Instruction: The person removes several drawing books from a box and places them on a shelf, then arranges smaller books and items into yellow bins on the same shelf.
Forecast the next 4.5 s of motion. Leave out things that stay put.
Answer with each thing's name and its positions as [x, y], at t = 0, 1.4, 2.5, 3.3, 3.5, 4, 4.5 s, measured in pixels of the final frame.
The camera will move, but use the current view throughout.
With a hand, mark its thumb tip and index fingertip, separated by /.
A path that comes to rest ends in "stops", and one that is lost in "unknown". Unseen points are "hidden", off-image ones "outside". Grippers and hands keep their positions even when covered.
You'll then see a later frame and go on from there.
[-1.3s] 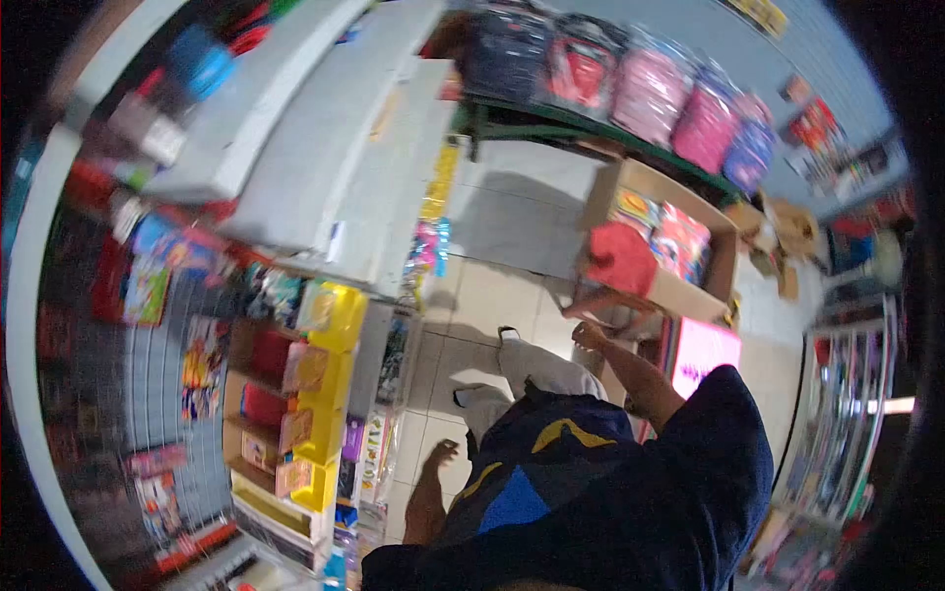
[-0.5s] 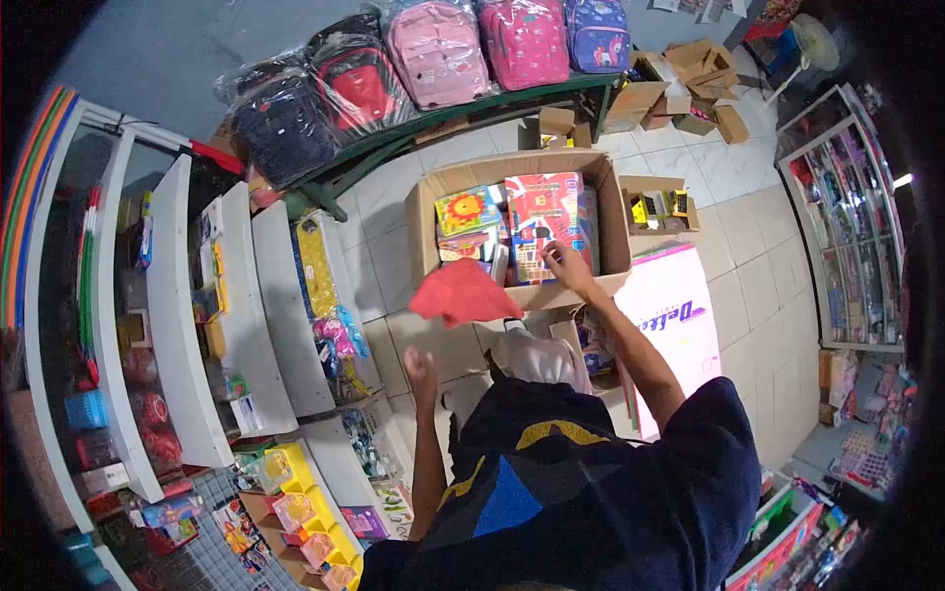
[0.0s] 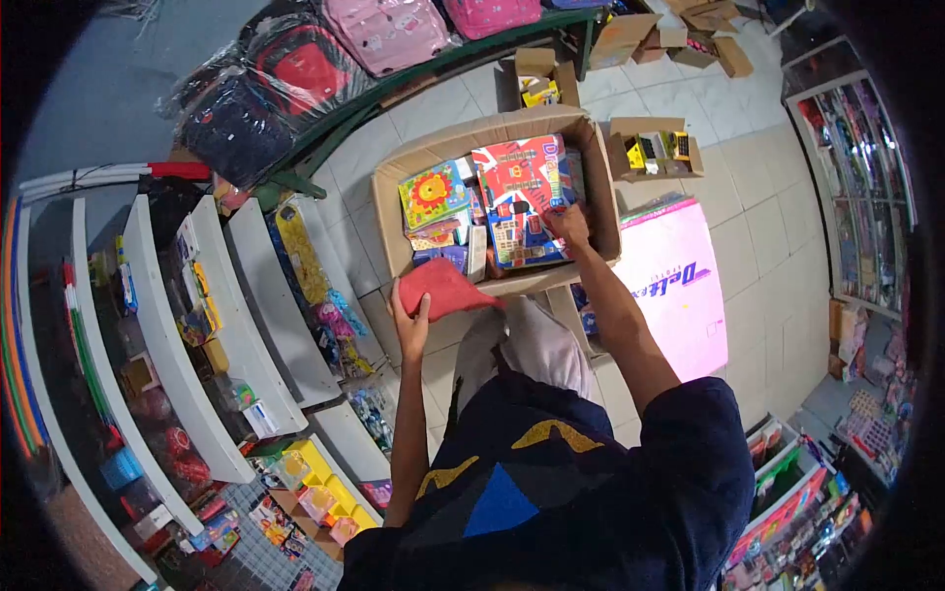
red Union Jack drawing book pack: [524, 199] [532, 201] [438, 271] [409, 299] [449, 328] [402, 399] [411, 428]
left hand: [427, 295]/[397, 280] [423, 298]/[398, 280] [391, 287]/[386, 273] [383, 346]/[381, 338] [440, 361]/[434, 360] [415, 436]/[407, 437] [423, 472]/[415, 468]
right hand: [543, 215]/[560, 212] [551, 217]/[568, 210] [481, 261]/[474, 258] [425, 295]/[403, 259] [466, 293]/[434, 278] [402, 389]/[371, 380] [415, 444]/[386, 428]

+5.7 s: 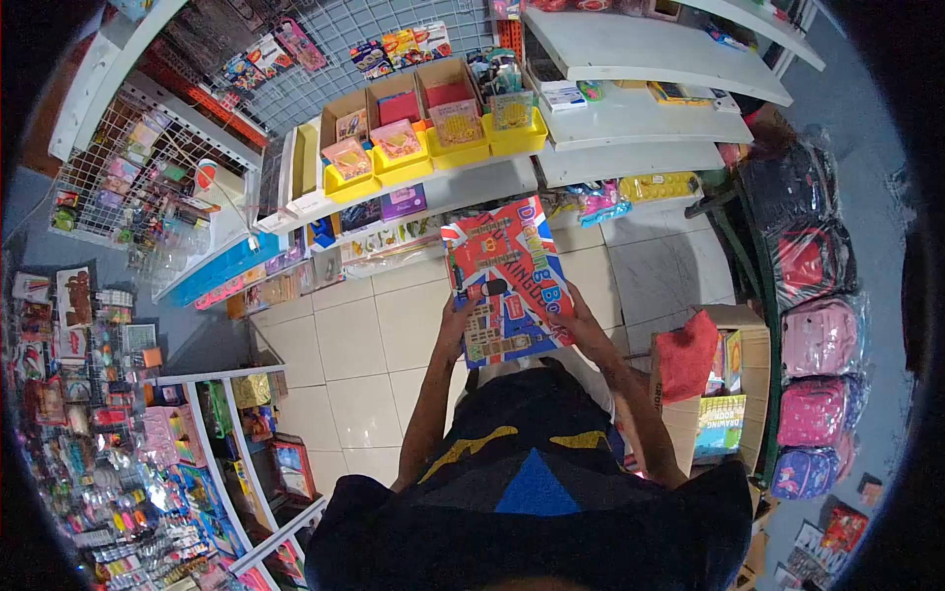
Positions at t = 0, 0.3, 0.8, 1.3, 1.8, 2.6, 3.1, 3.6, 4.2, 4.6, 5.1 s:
red Union Jack drawing book pack: [508, 279] [513, 277] [539, 283] [635, 279] [614, 237] [567, 177] [573, 168] [573, 170] [578, 171] stops
left hand: [478, 297]/[477, 284] [481, 303]/[478, 285] [502, 303]/[501, 285] [600, 292]/[597, 272] [594, 266]/[588, 256] [548, 191]/[547, 193] [565, 200]/[560, 183] [563, 207]/[564, 183] [566, 208]/[569, 186] [554, 207]/[558, 187] [683, 310]/[690, 300]
right hand: [550, 313]/[556, 281] [554, 316]/[559, 285] [571, 328]/[584, 296] [650, 342]/[647, 331] [649, 304]/[650, 294] [583, 378]/[584, 377] [574, 390]/[574, 391] [595, 379]/[587, 380] [586, 383]/[582, 381] [599, 376]/[590, 374] [741, 416]/[741, 420]

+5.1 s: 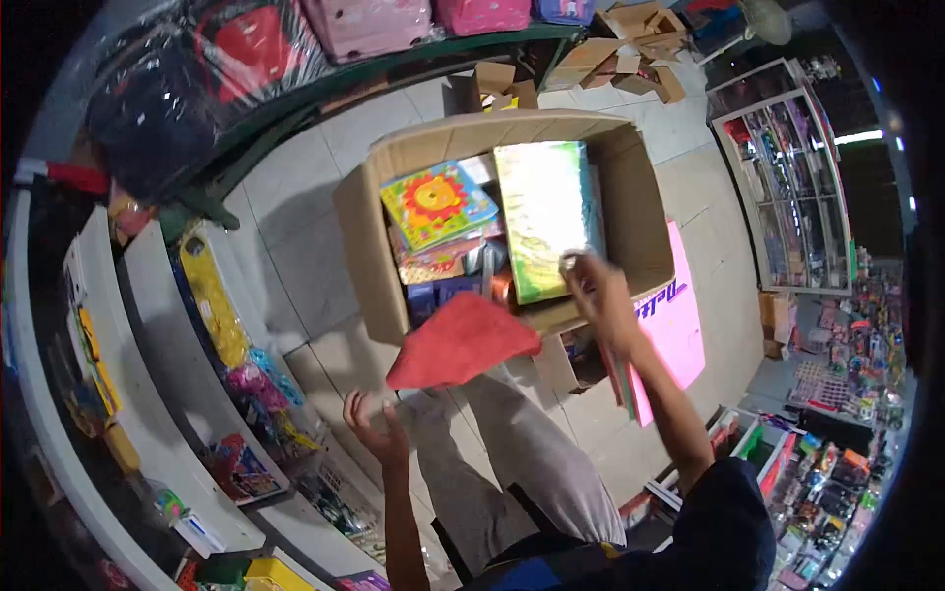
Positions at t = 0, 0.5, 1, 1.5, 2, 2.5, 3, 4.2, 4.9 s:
yellow and blue drawing book pack: [545, 219] [552, 216] [548, 222] [581, 220] [544, 239] [313, 450] [268, 409] [210, 400] [202, 397]
left hand: [387, 404]/[366, 394] [560, 250]/[529, 245] [547, 227]/[522, 228] [589, 205]/[565, 199] [533, 327]/[480, 291] [326, 487]/[316, 480] [265, 434]/[262, 442] [259, 452]/[235, 444] [260, 453]/[238, 445]
right hand: [569, 277]/[571, 266] [593, 227]/[591, 214] [597, 216]/[592, 219] [628, 193]/[620, 207] [641, 279]/[641, 219] [394, 430]/[371, 415] [286, 403]/[287, 391] [207, 393]/[210, 370] [235, 429]/[205, 420]

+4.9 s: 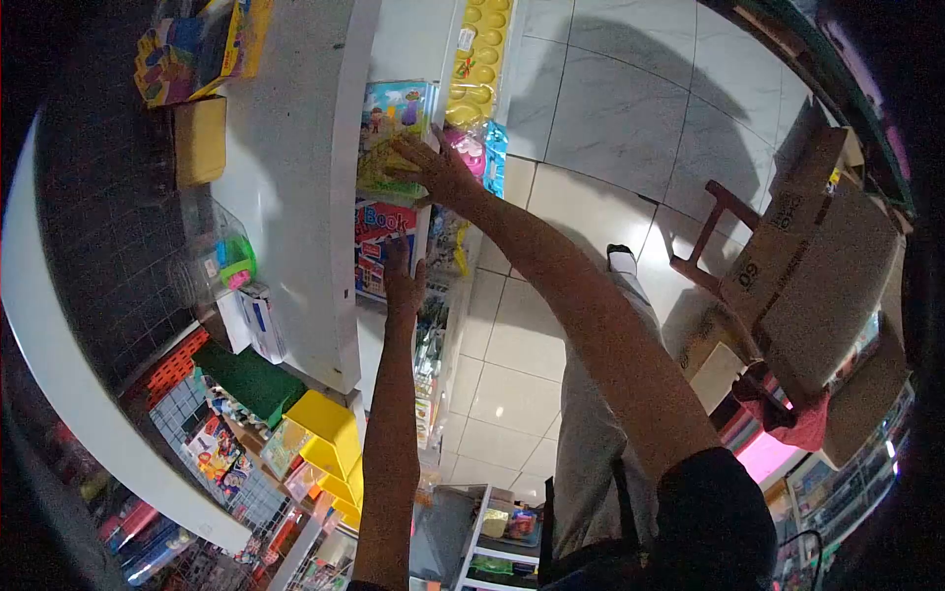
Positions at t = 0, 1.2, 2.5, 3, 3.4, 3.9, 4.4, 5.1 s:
teal patterned drawing book pack: [849, 355] [849, 355] [856, 369] [879, 409] [871, 397] [781, 450] [623, 347] [547, 51]
left hand: [424, 260]/[400, 231] [792, 370]/[787, 353] [856, 380]/[847, 353] [882, 429]/[888, 389] [805, 412]/[795, 370] [701, 476]/[660, 441] [578, 388]/[538, 345] [474, 168]/[445, 171]
right hand: [418, 212]/[384, 172] [850, 386]/[855, 390] [869, 378]/[855, 381] [891, 410]/[879, 402] unknown

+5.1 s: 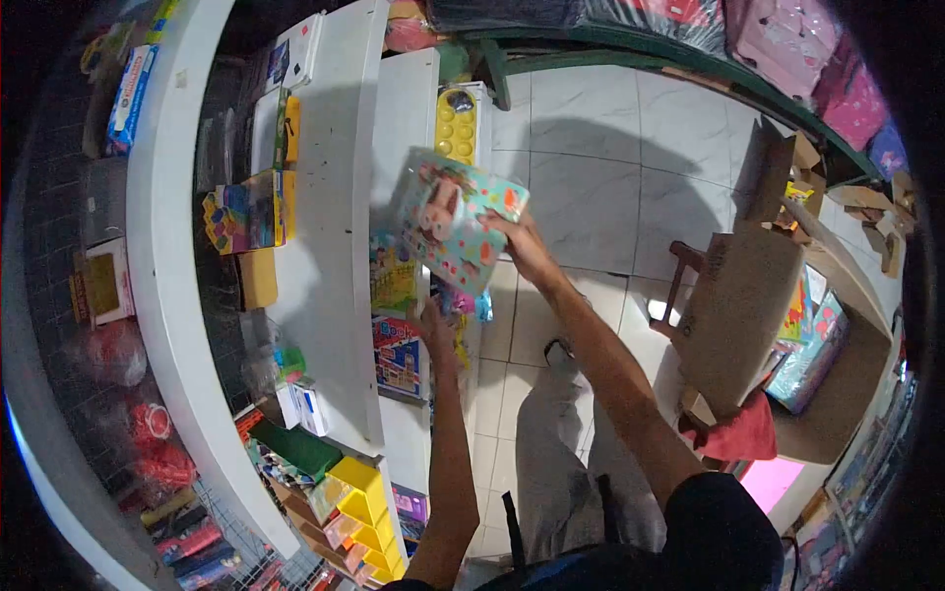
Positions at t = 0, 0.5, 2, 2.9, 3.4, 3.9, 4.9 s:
teal patterned drawing book pack: [458, 219] [399, 180] stops
left hand: [429, 300]/[416, 299] [424, 296]/[388, 282] [453, 315]/[419, 302] [658, 357]/[651, 337] [666, 405]/[663, 391] [708, 409]/[705, 390] [894, 411]/[886, 373]
right hand: [486, 222]/[488, 204] [409, 171]/[418, 151] [557, 373]/[563, 367] [804, 375]/[791, 372] [791, 367]/[775, 366] [817, 379]/[807, 382] unknown

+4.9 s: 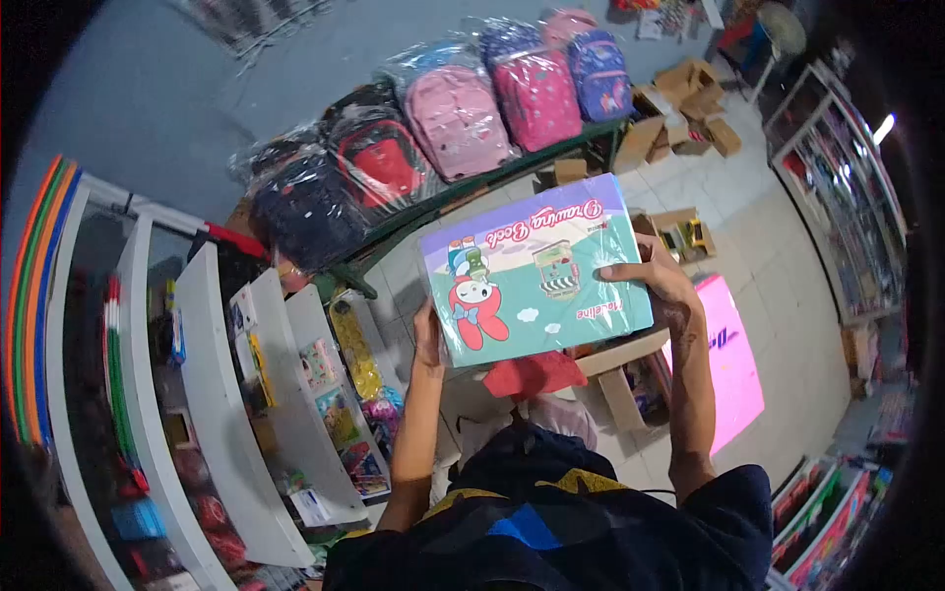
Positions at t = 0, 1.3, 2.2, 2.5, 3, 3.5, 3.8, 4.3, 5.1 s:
teal and purple bunny drawing book pack: [534, 270] [445, 345] [389, 396] [363, 360] [322, 307] [313, 319] [312, 318] stops
left hand: [426, 290]/[452, 279] [382, 373]/[406, 366] [349, 409]/[363, 405] [312, 401]/[328, 385] [366, 426]/[381, 423] [378, 414]/[395, 412] [385, 413]/[400, 414] stops
right hand: [607, 274]/[599, 250] [371, 349]/[384, 280] [387, 409]/[384, 373] [372, 352]/[368, 333] [330, 301]/[331, 290] [312, 318]/[318, 307] [316, 326]/[321, 307] [315, 324]/[311, 304] [317, 330]/[320, 324]

